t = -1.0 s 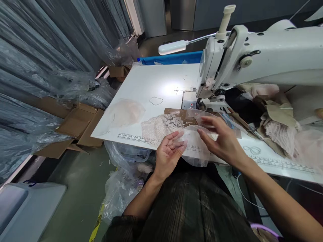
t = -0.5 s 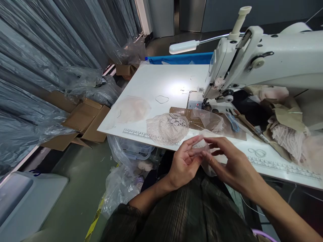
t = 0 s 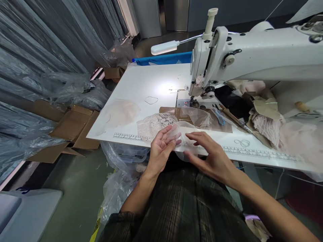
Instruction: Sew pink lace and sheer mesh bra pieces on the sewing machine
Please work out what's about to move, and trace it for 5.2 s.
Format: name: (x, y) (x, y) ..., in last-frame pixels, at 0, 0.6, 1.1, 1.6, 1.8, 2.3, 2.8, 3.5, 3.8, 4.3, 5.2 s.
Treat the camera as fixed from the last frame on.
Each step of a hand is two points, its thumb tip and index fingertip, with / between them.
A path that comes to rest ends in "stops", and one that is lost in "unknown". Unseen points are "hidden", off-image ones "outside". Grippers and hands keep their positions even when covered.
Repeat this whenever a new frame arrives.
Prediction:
sheer pale pink mesh piece: (184, 140) (212, 148) (259, 151) outside outside outside (310, 125) (281, 109) (235, 150) (210, 145) (213, 157)
sheer pale pink mesh piece: (194, 117) (194, 117) (203, 112) (200, 110) (193, 113) (195, 114) (197, 112) (198, 142) (189, 128) (196, 146) (208, 157)
left hand: (178, 141)/(172, 127) (193, 140)/(191, 125) (208, 123)/(210, 112) (205, 122)/(204, 119) (204, 125)/(204, 119) (198, 121)/(198, 121) (200, 123)/(206, 116) (218, 115)/(216, 111) (206, 92)/(215, 110) (205, 130)/(211, 131) (217, 154)/(220, 130)
right hand: (187, 154)/(184, 135) (216, 140)/(204, 132) (283, 143)/(267, 128) outside (299, 139)/(307, 119) (291, 137)/(284, 131) unknown

